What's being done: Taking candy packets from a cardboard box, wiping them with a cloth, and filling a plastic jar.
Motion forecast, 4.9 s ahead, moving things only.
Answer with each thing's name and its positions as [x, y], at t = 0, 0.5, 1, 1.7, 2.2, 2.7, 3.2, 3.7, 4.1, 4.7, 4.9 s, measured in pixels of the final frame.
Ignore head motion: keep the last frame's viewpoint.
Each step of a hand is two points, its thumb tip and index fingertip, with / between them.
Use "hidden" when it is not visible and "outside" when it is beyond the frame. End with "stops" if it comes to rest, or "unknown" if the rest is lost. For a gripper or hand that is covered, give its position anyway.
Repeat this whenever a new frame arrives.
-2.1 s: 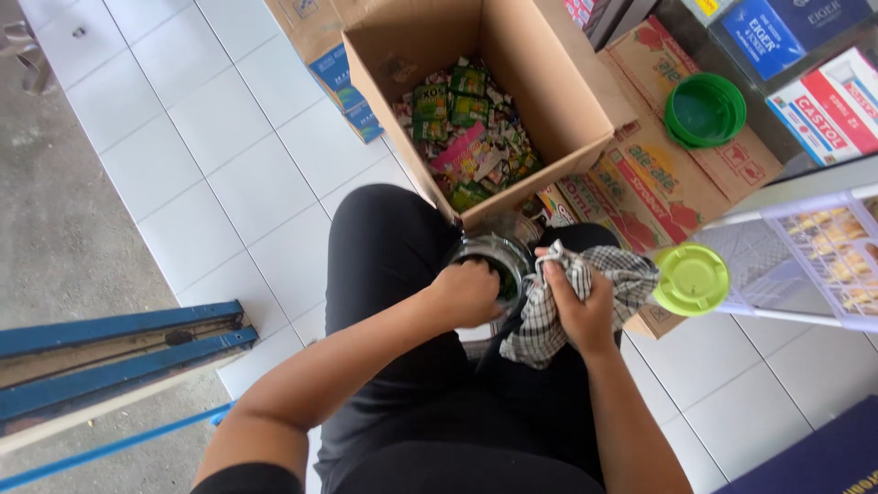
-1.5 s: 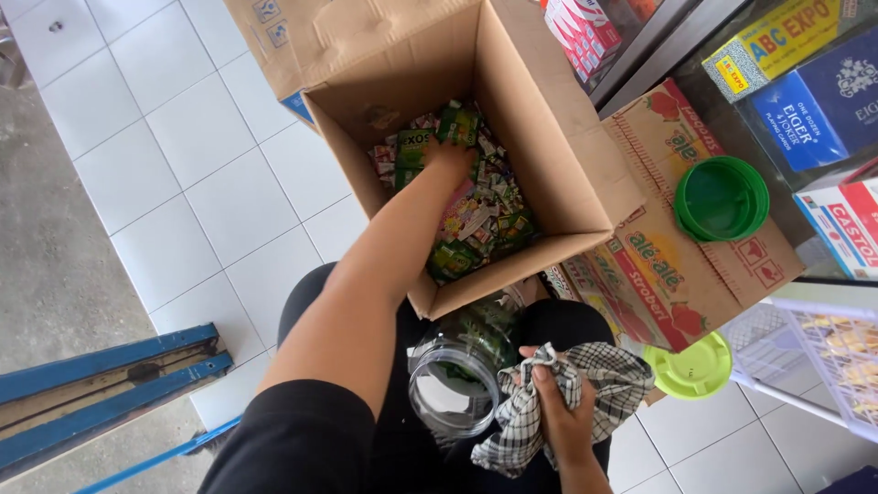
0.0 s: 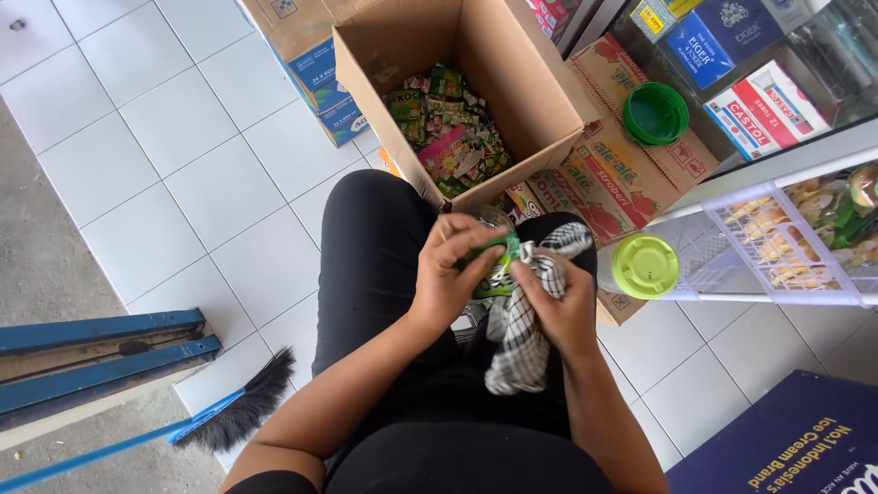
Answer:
checkered cloth: [528, 313] [514, 295] [534, 321] [546, 316] [560, 307] [555, 309] [550, 310] [552, 311] [547, 293] [559, 264] [557, 240]
green candy packet: [497, 268] [481, 262] [498, 268] [480, 308] [480, 253] [491, 250] hidden hidden hidden hidden hidden
left hand: [499, 255]/[499, 230] [490, 270]/[510, 249] [482, 268]/[475, 220] [478, 323]/[491, 294] [476, 267]/[484, 239] [489, 249]/[493, 233] [485, 250]/[484, 242] [477, 230]/[479, 230] [481, 240]/[482, 235] [471, 102]/[472, 90] [456, 137]/[451, 120]
right hand: [516, 270]/[514, 261] [492, 248]/[494, 207] [513, 295]/[513, 283] [512, 322]/[512, 296] [570, 291]/[574, 273] [561, 298]/[564, 278] [550, 298]/[554, 278] [551, 296]/[555, 273] [551, 255]/[560, 242] [578, 216]/[567, 213] [576, 194]/[563, 194]

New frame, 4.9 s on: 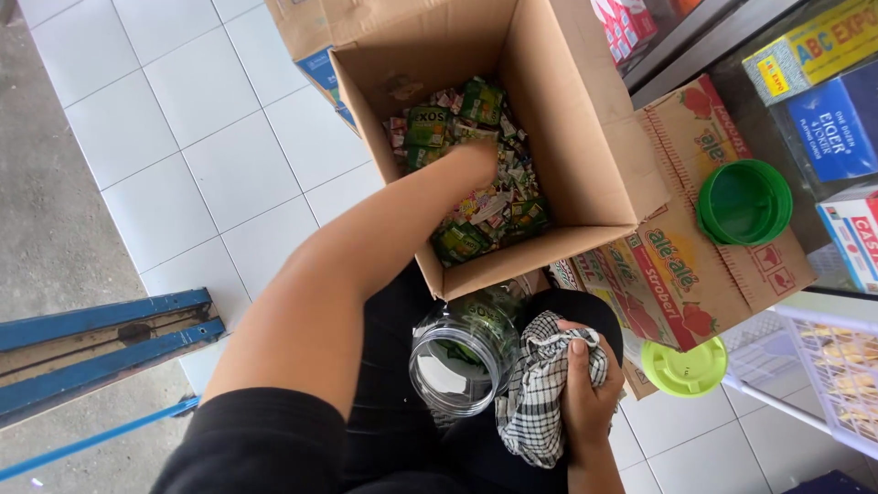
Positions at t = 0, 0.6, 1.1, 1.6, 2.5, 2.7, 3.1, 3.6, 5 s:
checkered cloth: [542, 387] [540, 369] [543, 374] [549, 402] outside outside outside outside outside
green candy packet: hidden hidden hidden [477, 179] [428, 464] [403, 469] [421, 436] [369, 423] [425, 415]
left hand: [474, 179]/[474, 156] [518, 183]/[523, 165] [508, 200]/[512, 195] [458, 184]/[454, 187] [405, 474]/[402, 471] [374, 457]/[416, 425] [411, 458]/[445, 418] [328, 437]/[364, 389] [406, 427]/[405, 421]
right hand: [579, 339]/[565, 326] [577, 324]/[565, 315] [578, 325]/[564, 317] [602, 350]/[585, 335] [467, 461]/[465, 438] outside outside/[447, 447] outside/[515, 488] outside

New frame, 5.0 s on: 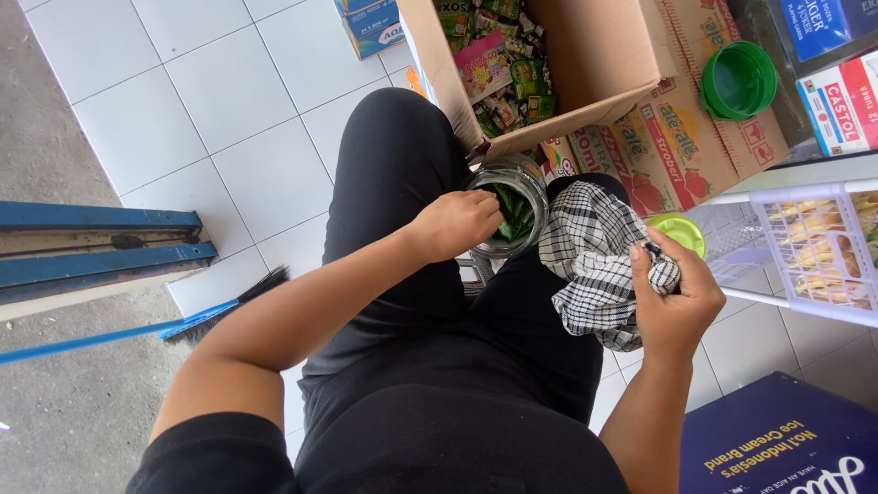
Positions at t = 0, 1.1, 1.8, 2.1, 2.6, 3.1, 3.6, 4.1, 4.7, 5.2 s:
checkered cloth: [599, 263] [589, 235] [593, 214] [598, 216] [600, 178] [580, 239] [546, 253] [559, 243] [606, 244] [624, 264]
green candy packet: hidden hidden [562, 81] [580, 40] [560, 114] [534, 212] [494, 186] [507, 181] [539, 231] [530, 211]
left hand: [485, 228]/[485, 222] [556, 87]/[557, 78] [556, 60]/[558, 60] [583, 22]/[576, 15] [524, 187]/[540, 163] [525, 215]/[542, 200] [470, 157]/[505, 125] [484, 155]/[521, 125] [531, 202]/[571, 190] [513, 202]/[523, 196]
right hand: [632, 249]/[654, 232] [617, 197]/[608, 191] [618, 185]/[604, 179] [617, 206]/[628, 181] [520, 187]/[536, 137] [587, 210]/[594, 175] [483, 317]/[477, 271] [504, 292]/[505, 245] [564, 247]/[565, 231] [664, 237]/[653, 229]

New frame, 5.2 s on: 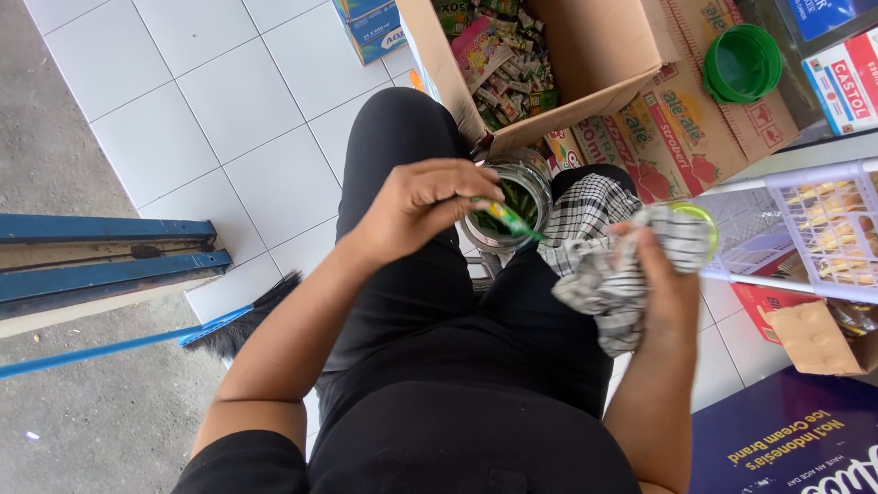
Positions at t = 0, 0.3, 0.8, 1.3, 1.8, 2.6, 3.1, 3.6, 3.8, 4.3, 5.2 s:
checkered cloth: [610, 261] [631, 269] [623, 265] [610, 249] [612, 234] [617, 209] [616, 195] [585, 239] [578, 260] [556, 258] [626, 261]
green candy packet: [451, 14] [451, 14] [451, 14] [451, 14] hidden hidden [544, 114] [541, 258] [542, 230] [471, 284] [495, 232]
left hand: [486, 212]/[496, 205] [491, 230]/[497, 230] [498, 244]/[495, 247] [498, 244]/[493, 244] outside outside [525, 102]/[550, 106] [527, 254]/[556, 232] [520, 225]/[525, 205] [472, 196]/[506, 167] [493, 220]/[515, 166]
right hand: [647, 231]/[636, 224] [706, 248]/[680, 241] [658, 246]/[636, 240] [629, 213]/[615, 211] [643, 182]/[622, 182] [643, 171]/[613, 173] [633, 171]/[634, 140] [617, 192]/[586, 175] [547, 244]/[556, 217] [503, 295]/[496, 253] [617, 232]/[641, 223]

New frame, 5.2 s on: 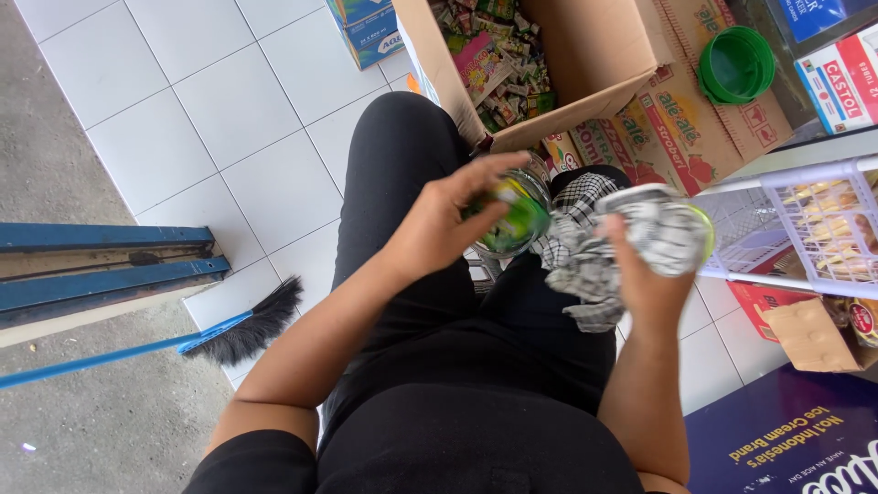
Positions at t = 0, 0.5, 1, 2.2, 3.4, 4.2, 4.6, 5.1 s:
checkered cloth: [620, 244] [628, 257] [620, 258] [565, 255] [619, 260] [613, 260] [607, 255] [596, 238]
green candy packet: [510, 213] [489, 230] [493, 236] [511, 232] [485, 232] [491, 218] hidden hidden
left hand: [504, 209]/[522, 161] [467, 224]/[476, 218] [472, 229]/[465, 232] [500, 253]/[523, 217] [466, 224]/[486, 205] [472, 236]/[473, 237] [485, 236]/[482, 235] [543, 36]/[543, 10]
right hand: [612, 218]/[633, 210] [657, 229]/[664, 230] [637, 230]/[653, 222] [523, 250]/[526, 237] [639, 231]/[651, 217] [629, 234]/[637, 219] [621, 220]/[629, 203] [624, 187]/[606, 186]

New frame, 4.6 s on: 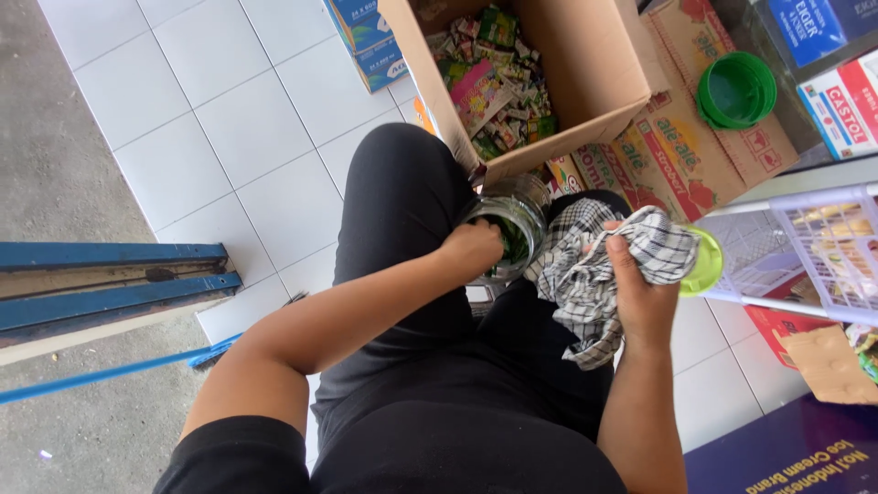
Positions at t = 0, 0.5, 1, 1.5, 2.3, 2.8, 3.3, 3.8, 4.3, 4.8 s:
checkered cloth: [601, 274] [594, 255] [602, 217] [594, 219] [604, 242] [565, 253] [553, 264] [555, 265] [694, 305] [615, 279]
green candy packet: hidden [550, 131] [550, 131] [550, 131] [537, 88] [543, 229] [485, 200] [479, 207] [494, 246] [496, 248]
pink candy bag: [480, 93] [480, 93] [504, 113] [483, 99] stops
left hand: [485, 252]/[483, 251] [539, 60]/[539, 34] [510, 107]/[507, 104] [547, 111]/[546, 112] [535, 71]/[512, 74] [522, 250]/[511, 249] [475, 202]/[488, 175] [446, 193]/[488, 166] [483, 253]/[502, 241] [477, 256]/[481, 252]
right hand: [614, 240]/[623, 224] [622, 205]/[604, 203] [625, 181]/[598, 180] [615, 189]/[588, 191] [639, 195]/[628, 171] [582, 183]/[544, 177] [481, 283]/[478, 236] [452, 308]/[447, 252] outside [654, 254]/[677, 239]

